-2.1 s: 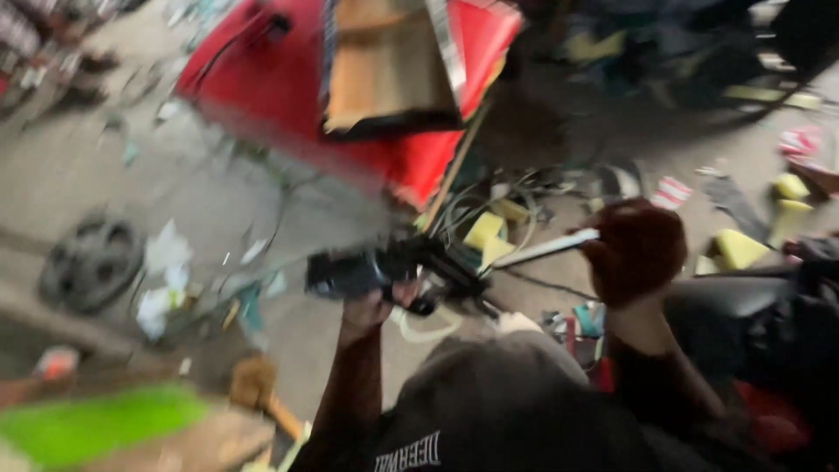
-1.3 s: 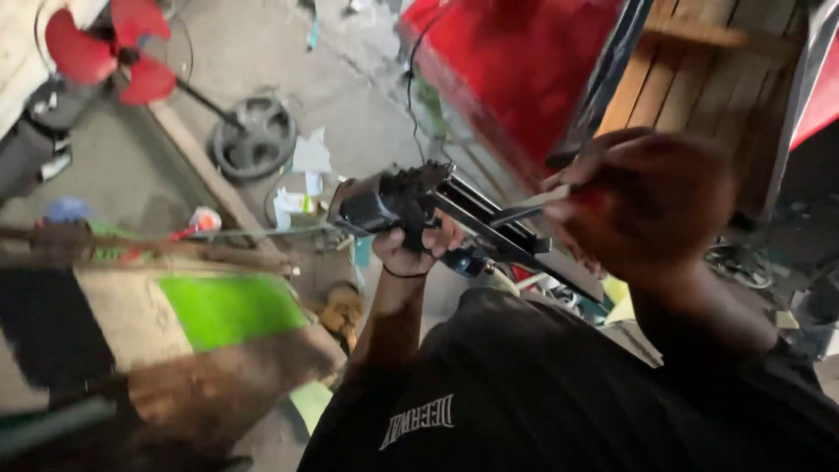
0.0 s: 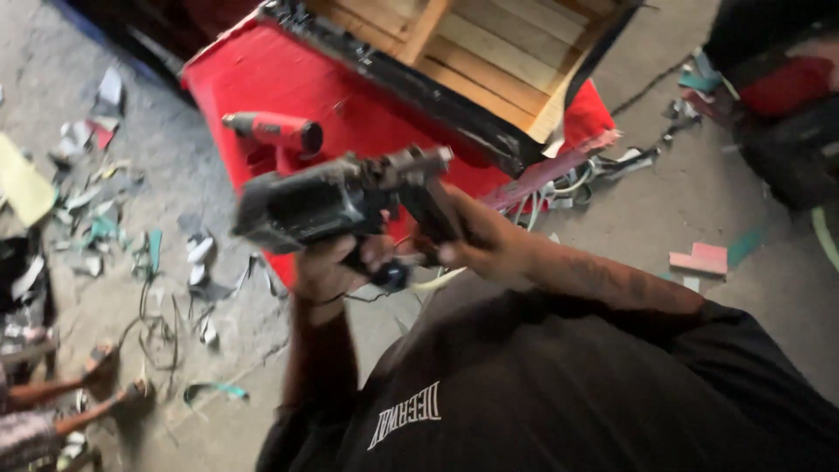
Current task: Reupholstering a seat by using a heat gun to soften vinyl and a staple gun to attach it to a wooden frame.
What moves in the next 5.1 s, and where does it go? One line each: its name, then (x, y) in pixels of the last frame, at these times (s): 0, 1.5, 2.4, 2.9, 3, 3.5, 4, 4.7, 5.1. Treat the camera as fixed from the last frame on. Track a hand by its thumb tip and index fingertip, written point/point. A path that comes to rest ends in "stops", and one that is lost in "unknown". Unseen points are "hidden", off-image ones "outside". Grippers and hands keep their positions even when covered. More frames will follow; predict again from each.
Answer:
black pneumatic staple gun: (351, 206) (367, 181) (367, 181) (367, 181) (367, 181) (367, 181) (372, 181) (423, 65) (525, 86)
wooden seat frame with black vinyl: (459, 46) outside (434, 10) outside outside (431, 3) (433, 4) outside outside
left hand: (350, 241)/(363, 258) (545, 99)/(546, 67) (532, 152)/(521, 147) (549, 95)/(535, 102) (545, 93)/(531, 100) (531, 135)/(522, 135) (405, 194)/(382, 157) (455, 93)/(447, 68) (549, 95)/(532, 72)
right hand: (433, 266)/(416, 186) (526, 155)/(530, 178) (504, 176)/(502, 183) (581, 101)/(560, 92) (584, 91)/(564, 93) (542, 128)/(549, 112) (532, 126)/(545, 106) (519, 129)/(548, 102) (537, 122)/(574, 126)

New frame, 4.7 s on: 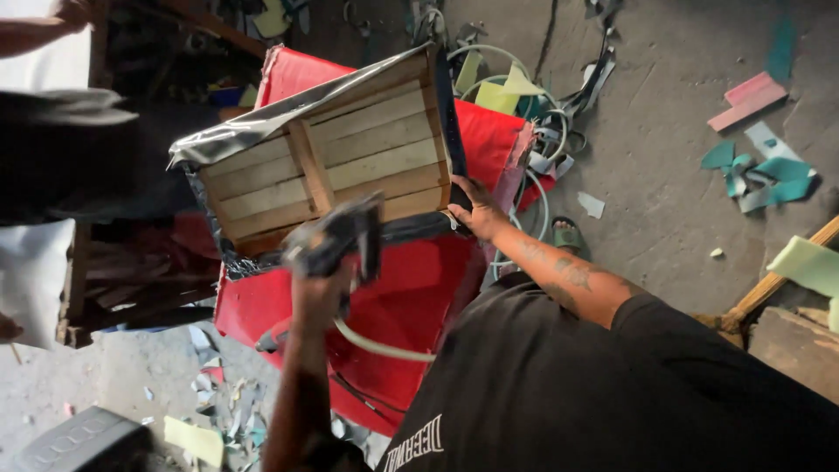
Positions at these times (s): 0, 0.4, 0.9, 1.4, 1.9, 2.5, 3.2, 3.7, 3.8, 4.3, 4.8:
black pneumatic staple gun: (337, 239) (425, 173) (423, 170) (431, 198) (446, 217) (420, 222) (399, 321) (411, 316) (399, 310) (386, 282) (370, 271)
wooden seat frame with black vinyl: (319, 161) (331, 159) (342, 154) (346, 161) (349, 161) (352, 163) (317, 170) (313, 175) (311, 172) (304, 176) (310, 182)
left hand: (361, 270)/(340, 258) (434, 194)/(410, 184) (438, 194)/(412, 186) (454, 222)/(429, 210) (467, 240)/(446, 229) (433, 247)/(412, 238) (412, 352)/(394, 322) (424, 345)/(402, 315) (415, 333)/(389, 311) (399, 292)/(371, 284) (392, 285)/(359, 272)
right hand: (448, 208)/(451, 172) (452, 202)/(489, 168) (454, 206)/(490, 175) (455, 215)/(489, 190) (455, 224)/(482, 190) (462, 246)/(487, 195) (464, 205)/(465, 208) (445, 238)/(446, 197) (444, 236)/(443, 196) (444, 239)/(437, 203) (431, 228)/(441, 216)

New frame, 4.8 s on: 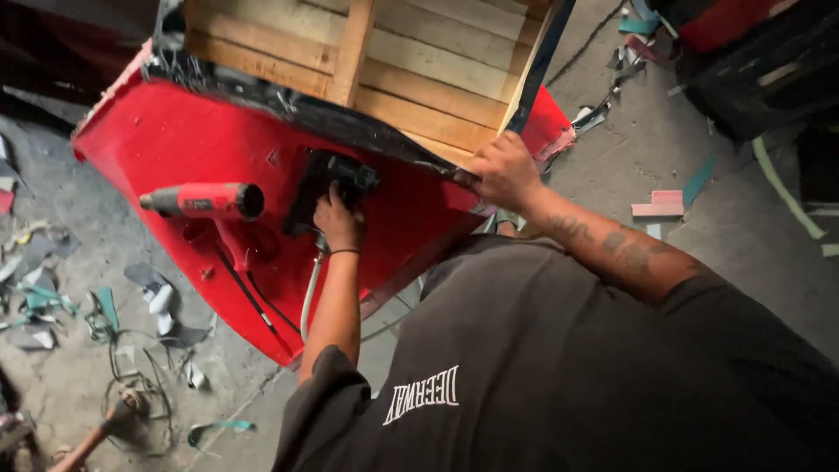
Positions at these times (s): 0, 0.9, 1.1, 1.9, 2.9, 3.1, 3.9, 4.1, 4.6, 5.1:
black pneumatic staple gun: (330, 184) (352, 190) (352, 190) (352, 190) (352, 190) (352, 190) (352, 190) (352, 190) (341, 204) (435, 239)
wooden seat frame with black vinyl: (361, 50) (330, 34) (301, 29) outside outside outside (378, 49) (381, 57) (376, 72) (387, 95)
left hand: (359, 211)/(334, 180) (419, 128)/(420, 123) (430, 94)/(426, 94) outside outside outside (449, 123)/(446, 113) (389, 197)/(364, 182) (366, 225)/(344, 213) (468, 252)/(456, 258)
right hand: (461, 181)/(476, 175) (433, 155)/(454, 156) (450, 108)/(463, 129) (588, 19)/(586, 27) outside outside (478, 124)/(495, 130) (471, 162)/(494, 164) (476, 155)/(491, 151) (477, 164)/(495, 163)

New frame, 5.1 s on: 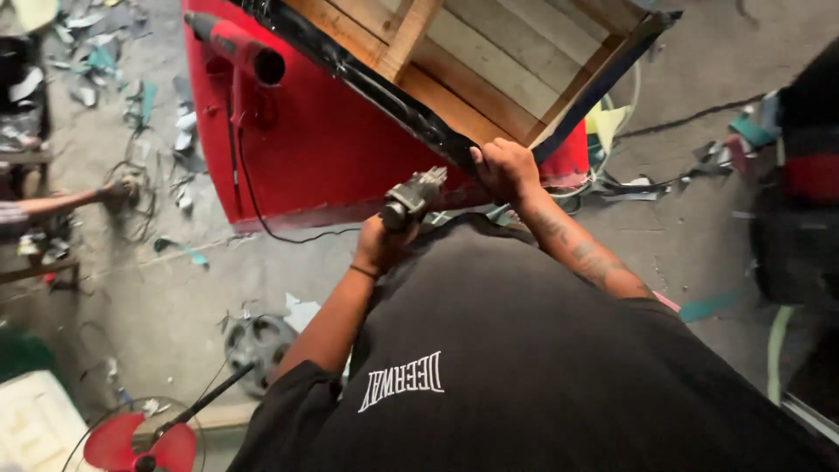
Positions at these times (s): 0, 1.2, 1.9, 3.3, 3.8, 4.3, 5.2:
black pneumatic staple gun: (410, 201) (439, 198) (469, 203) (487, 204) (514, 206) (400, 202) (295, 173)
wooden seat frame with black vinyl: (426, 39) (434, 37) (434, 44) (432, 47) (430, 47) (444, 40) (403, 22)
left hand: (416, 224)/(403, 222) (452, 227)/(438, 231) (475, 232)/(460, 233) (477, 238)/(463, 235) (496, 235)/(483, 234) (399, 223)/(387, 218) (334, 188)/(311, 169)
right hand: (471, 153)/(490, 163) (482, 161)/(484, 135) (520, 127)/(517, 115) (518, 170)/(550, 152) (528, 155)/(549, 139) (582, 137)/(574, 119) (455, 172)/(462, 129)

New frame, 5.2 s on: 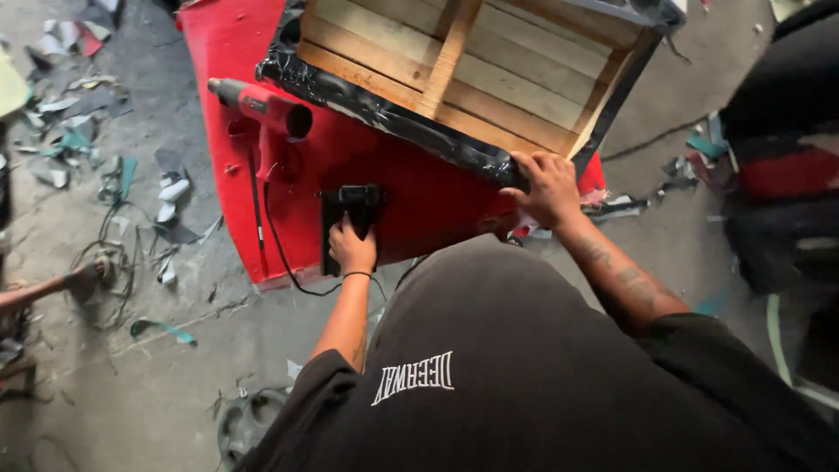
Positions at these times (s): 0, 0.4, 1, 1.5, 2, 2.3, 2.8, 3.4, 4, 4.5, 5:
black pneumatic staple gun: (349, 212) (340, 214) (340, 214) (340, 214) (353, 206) (354, 204) (485, 199) (497, 188) (320, 208) (313, 198) (313, 198)
wooden seat frame with black vinyl: (452, 63) (449, 63) (448, 62) (450, 59) (450, 58) (448, 60) (444, 64) (444, 67) (449, 60) (443, 56) (442, 31)
left hand: (371, 228)/(346, 213) (336, 177)/(318, 168) (280, 61)/(257, 53) (287, 68)/(266, 56) (378, 222)/(349, 201) (369, 221)/(350, 215) (473, 235)/(466, 231) (480, 223)/(474, 231) (338, 225)/(308, 216) (288, 148)/(279, 143) (264, 37)/(251, 18)
right hand: (507, 194)/(513, 153) (496, 171)/(508, 143) (530, 188)/(535, 191) (501, 187)/(503, 167) (506, 161)/(509, 153) (501, 158)/(509, 151) (496, 155)/(499, 149) (499, 154)/(498, 150) (489, 168)/(498, 147) (486, 187)/(489, 186) (531, 124)/(542, 108)

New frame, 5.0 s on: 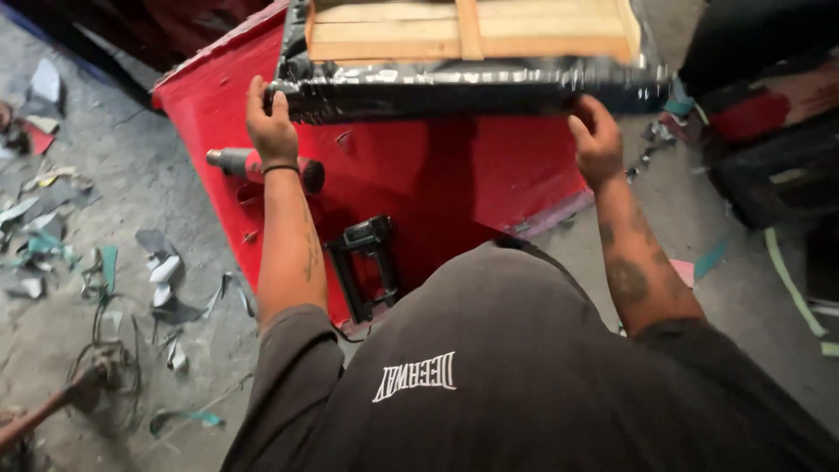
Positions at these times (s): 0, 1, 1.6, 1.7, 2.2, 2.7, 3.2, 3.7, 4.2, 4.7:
wooden seat frame with black vinyl: (465, 50) (556, 77) (574, 90) (576, 91) (542, 81) (548, 56) (480, 38) (497, 55) (489, 63) outside
left hand: (278, 94)/(261, 78) (422, 211)/(417, 196) (525, 233)/(548, 210) (528, 239)/(554, 218) (533, 158)/(544, 139) (567, 104)/(547, 93) (644, 80)/(596, 63) (676, 167)/(658, 137) (680, 161)/(667, 154) (735, 74)/(716, 55)
right hand: (572, 120)/(576, 102) (486, 152)/(502, 129) (544, 224)/(580, 199) (547, 220)/(584, 196) (569, 184)/(588, 207) (639, 157)/(655, 183) (708, 56)/(706, 61) (670, 194)/(677, 220) (687, 206)/(670, 216) (764, 105)/(794, 96)

